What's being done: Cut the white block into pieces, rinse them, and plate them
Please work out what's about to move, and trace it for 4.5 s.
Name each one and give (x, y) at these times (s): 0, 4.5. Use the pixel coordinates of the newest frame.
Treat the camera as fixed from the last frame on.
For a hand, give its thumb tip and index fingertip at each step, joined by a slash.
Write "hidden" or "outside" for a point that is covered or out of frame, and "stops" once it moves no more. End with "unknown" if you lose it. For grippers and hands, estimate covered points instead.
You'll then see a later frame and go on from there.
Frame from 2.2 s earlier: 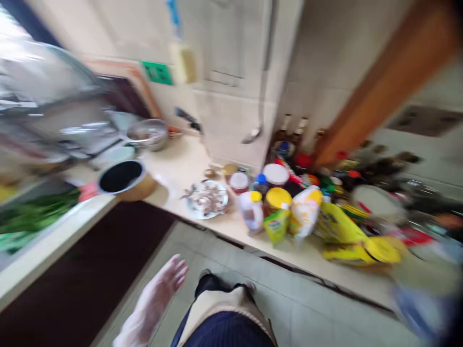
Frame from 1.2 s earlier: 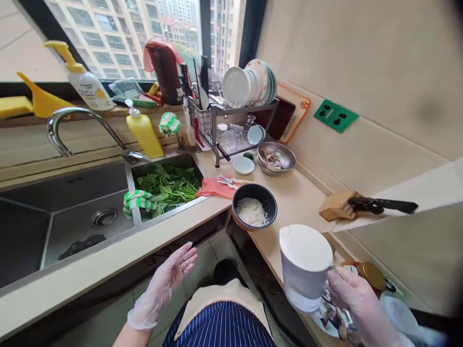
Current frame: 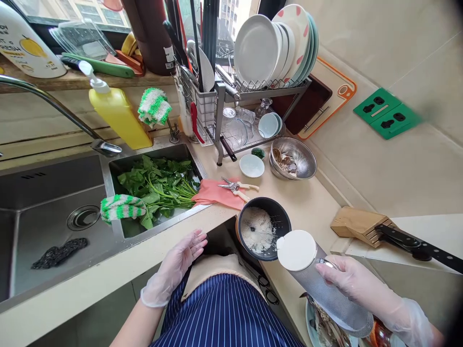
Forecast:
clear water pitcher with white lid: (320, 282) (337, 304)
left hand: (195, 236)/(200, 230) (261, 247)/(254, 253)
right hand: (314, 263)/(333, 280) (358, 296)/(368, 312)

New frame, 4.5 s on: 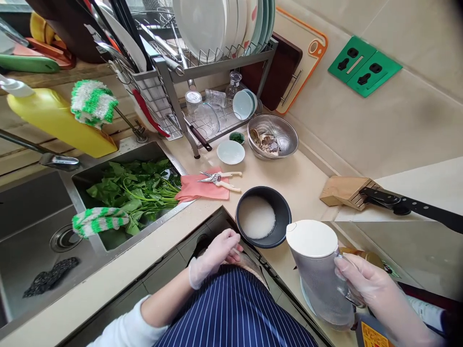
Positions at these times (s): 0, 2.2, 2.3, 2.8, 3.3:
clear water pitcher with white lid: (320, 273) (324, 226) stops
black inner pot with rice: (263, 217) (270, 249) (271, 250) outside hidden

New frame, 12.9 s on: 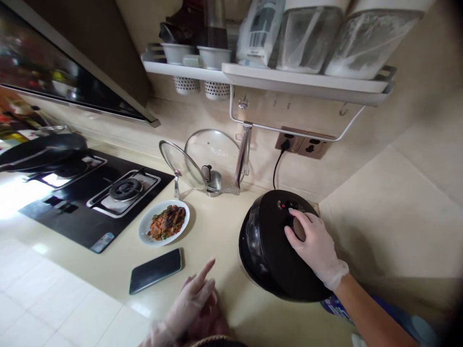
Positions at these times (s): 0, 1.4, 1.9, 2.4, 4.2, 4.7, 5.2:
black rice cooker lid: (291, 243) (280, 243) stops
pink cloth: (208, 323) hidden hidden (188, 327) stops
right hand: (290, 226)/(291, 211) (275, 211)/(276, 195) (290, 164)/(296, 146) (329, 213)/(340, 197) (260, 319)/(288, 299) (253, 310)/(285, 298) (232, 319)/(260, 299)

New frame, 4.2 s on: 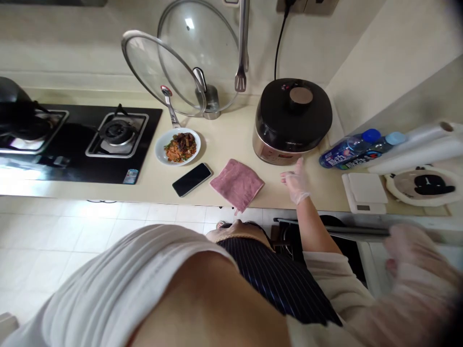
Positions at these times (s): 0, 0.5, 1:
right hand: (284, 174)/(301, 159) (279, 168)/(299, 160) (265, 177)/(280, 168)

